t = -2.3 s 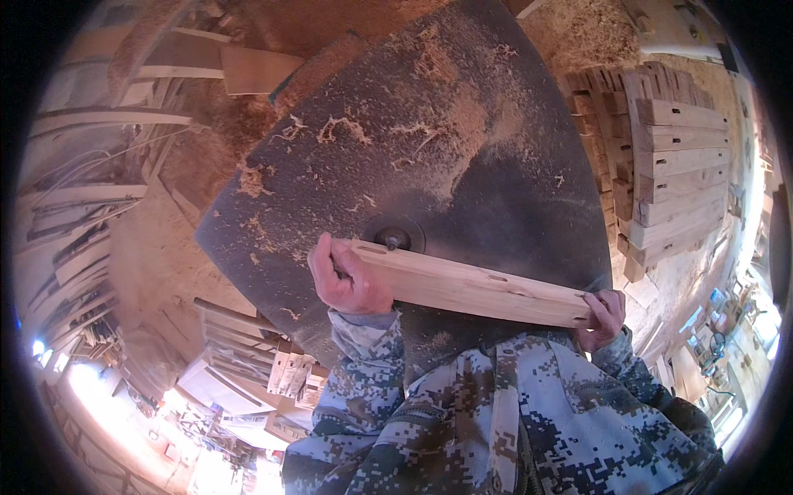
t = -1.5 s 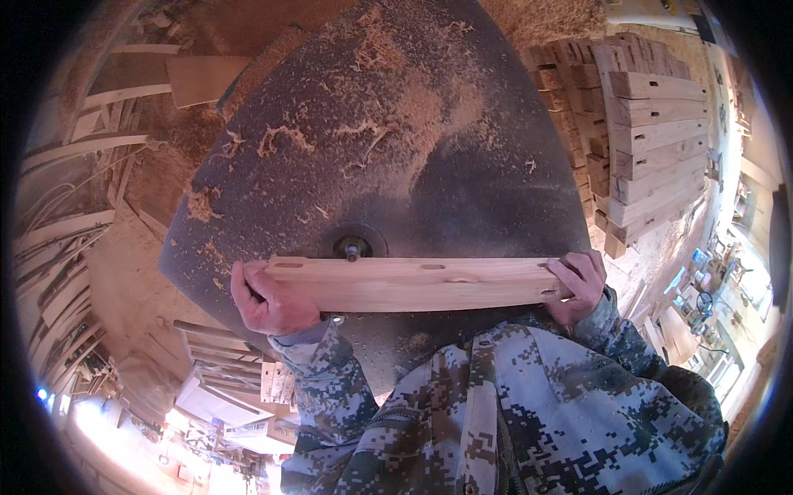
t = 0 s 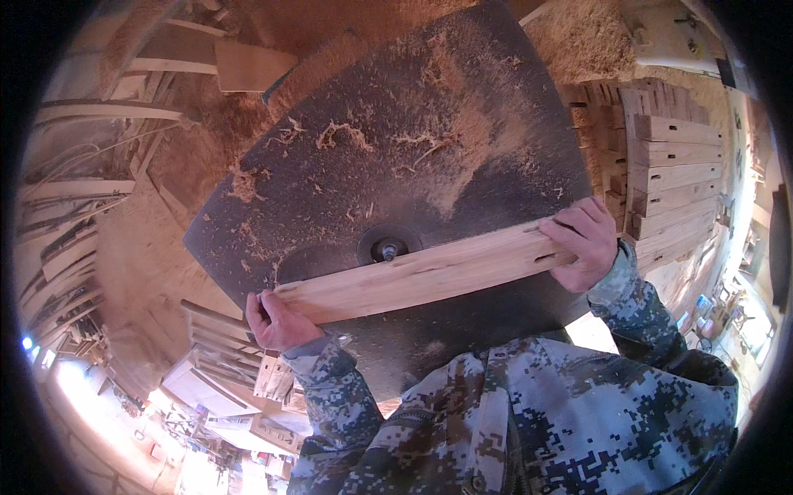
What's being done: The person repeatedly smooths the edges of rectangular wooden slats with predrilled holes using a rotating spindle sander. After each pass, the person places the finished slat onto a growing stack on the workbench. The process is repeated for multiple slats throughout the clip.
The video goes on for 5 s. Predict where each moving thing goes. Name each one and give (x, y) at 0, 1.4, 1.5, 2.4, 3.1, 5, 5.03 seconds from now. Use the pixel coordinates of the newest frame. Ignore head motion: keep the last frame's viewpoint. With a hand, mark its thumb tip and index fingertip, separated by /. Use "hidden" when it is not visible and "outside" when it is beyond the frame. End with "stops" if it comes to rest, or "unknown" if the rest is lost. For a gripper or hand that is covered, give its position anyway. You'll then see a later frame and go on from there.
light wooden slat with slotted holes: (419, 277) (400, 292) (396, 293) (386, 304) (383, 309) (563, 285) (561, 279)
left hand: (264, 296)/(252, 291) (240, 330)/(235, 329) (242, 334)/(236, 334) (260, 358)/(255, 355) (264, 369)/(260, 364) (529, 305)/(539, 281) (528, 302)/(538, 278)
right hand: (560, 260)/(545, 225) (535, 232)/(517, 190) (525, 231)/(504, 191) (481, 230)/(445, 196) (472, 237)/(438, 214) (648, 295)/(645, 264) (640, 290)/(632, 267)

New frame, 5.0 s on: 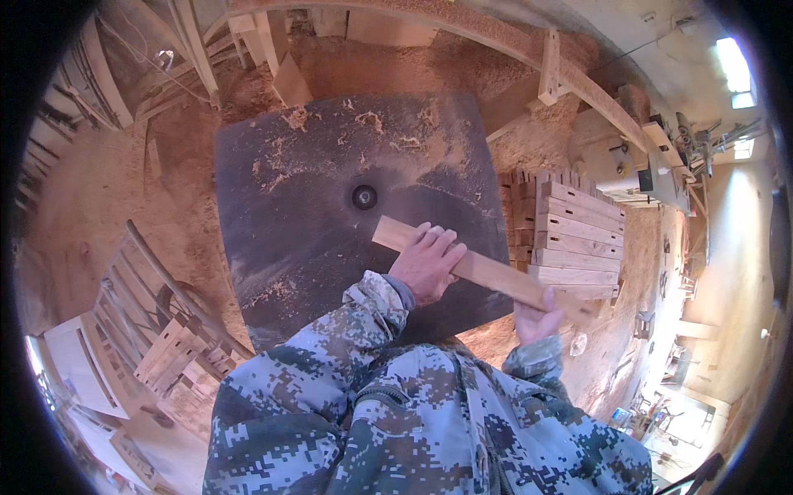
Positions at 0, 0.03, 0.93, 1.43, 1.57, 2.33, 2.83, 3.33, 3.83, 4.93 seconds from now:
light wooden slat with slotted holes: (481, 270) (478, 271) (451, 247) (437, 252) (433, 258) (449, 246) (431, 259) (449, 247) (431, 255) (434, 254)
left hand: (453, 278)/(463, 245) (452, 280)/(462, 249) (459, 231)/(446, 228) (448, 235)/(435, 238) (443, 240)/(429, 244) (457, 224)/(443, 228) (439, 239)/(429, 242) (453, 226)/(444, 227) (437, 235)/(429, 237) (441, 231)/(432, 235)
right hand: (553, 284)/(548, 272) (546, 289)/(538, 281) (484, 300)/(494, 267) (478, 309)/(486, 277) (475, 313)/(483, 281) (479, 303)/(489, 271) (472, 312)/(478, 281) (482, 302)/(491, 269) (471, 309)/(478, 276) (474, 305)/(480, 272)

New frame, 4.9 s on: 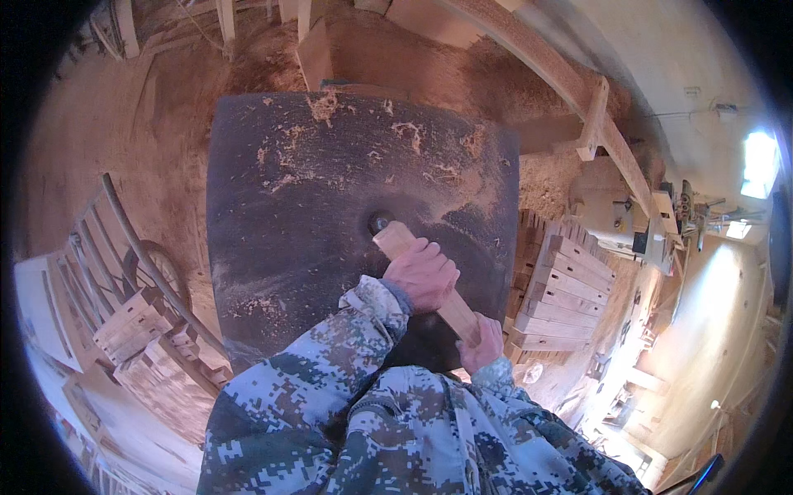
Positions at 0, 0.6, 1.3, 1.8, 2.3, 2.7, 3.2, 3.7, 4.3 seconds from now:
light wooden slat with slotted holes: (436, 290) (414, 306) (422, 310) (390, 262) (286, 249) (245, 275) (422, 319) (416, 322) (419, 304)
left hand: (454, 274)/(443, 276) (348, 274)/(338, 250) (354, 236)/(342, 210) (267, 185)/(247, 161) (148, 220)/(140, 211) (139, 267)/(132, 264) (353, 254)/(331, 230) (358, 248)/(345, 222) (343, 234)/(320, 211)
right hand: (461, 344)/(475, 314) (477, 351)/(486, 331) (502, 354)/(498, 361) (498, 309)/(500, 300) (412, 233)/(419, 207) (352, 275)/(351, 253) (506, 349)/(505, 349) (490, 368)/(487, 368) (508, 340)/(507, 339)

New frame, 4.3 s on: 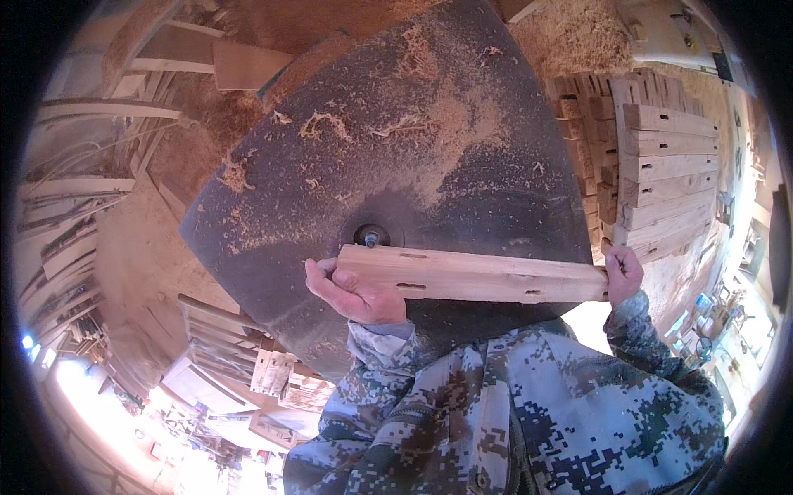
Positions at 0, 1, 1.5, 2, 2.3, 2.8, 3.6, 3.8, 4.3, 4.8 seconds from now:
light wooden slat with slotted holes: (473, 277) (475, 245) (455, 263) (448, 260) (439, 263) (394, 266) (435, 269) (437, 268) (377, 272) (362, 281)
left hand: (338, 275)/(310, 259) (323, 290)/(302, 282) (305, 271)/(286, 275) (299, 263)/(277, 270) (281, 270)/(263, 277) (252, 298)/(245, 299) (297, 262)/(276, 265) (299, 261)/(277, 264) (236, 288)/(224, 293) (225, 310)/(220, 316)
right hand: (610, 256)/(609, 252) (613, 171)/(612, 166) (598, 205)/(598, 200) (595, 210)/(595, 203) (594, 201)/(596, 182) (551, 170)/(549, 149) (606, 218)/(602, 208) (608, 224)/(604, 215) (541, 193)/(538, 171) (500, 192)/(492, 163)

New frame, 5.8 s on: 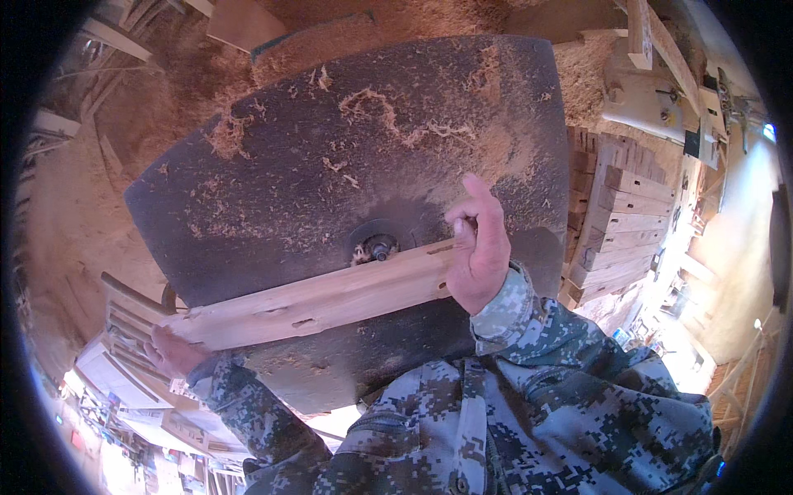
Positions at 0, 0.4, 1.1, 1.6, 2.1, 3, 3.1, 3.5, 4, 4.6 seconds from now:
light wooden slat with slotted holes: (322, 303) (313, 312) (292, 305) (738, 374) (580, 349) (516, 339) (504, 339) (480, 327) (451, 301) (461, 324)
left hand: (156, 329)/(151, 331) (161, 350)/(164, 338) (144, 380)/(137, 356) (550, 486)/(632, 442) (495, 338)/(519, 317) (434, 326)/(454, 318) (429, 332)/(447, 324) (386, 326)/(384, 306) (287, 236)/(279, 227) (344, 252)/(357, 220)
right hand: (467, 229)/(467, 177) (441, 234)/(430, 176) (470, 238)/(478, 200) (526, 451)/(594, 343) (571, 384)/(605, 328) (597, 374)/(599, 341) (588, 364)/(585, 335) (559, 333)/(548, 316) (546, 322)/(535, 316) (516, 370)/(514, 323)

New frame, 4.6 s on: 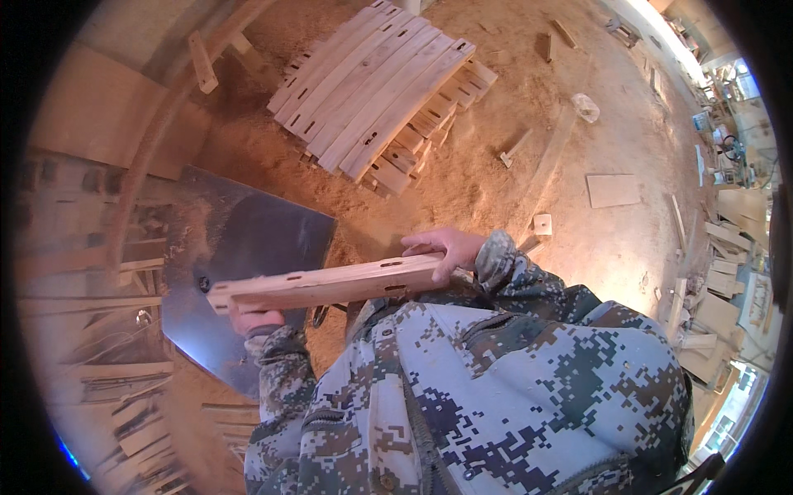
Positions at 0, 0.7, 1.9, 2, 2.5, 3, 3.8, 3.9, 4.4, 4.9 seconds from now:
light wooden slat with slotted holes: (332, 285) (413, 148) (442, 135) (445, 134) (403, 189) (337, 269) (320, 286) (315, 285) (296, 270) (284, 266)
left hand: (230, 297)/(241, 281) (368, 199)/(362, 179) (383, 214)/(380, 210) (396, 204)/(385, 200) (336, 269)/(295, 263) (261, 304)/(257, 309) (239, 302)/(229, 308) (239, 304)/(227, 307) (227, 308)/(224, 321) (226, 314)/(221, 326)
right hand: (434, 280)/(403, 243) (424, 232)/(425, 186) (440, 153)/(443, 147) (446, 150)/(444, 150) (488, 126)/(474, 125) (443, 206)/(447, 219) (453, 232)/(449, 233) (447, 228)/(443, 225) (415, 178)/(413, 164) (388, 153)/(384, 141)

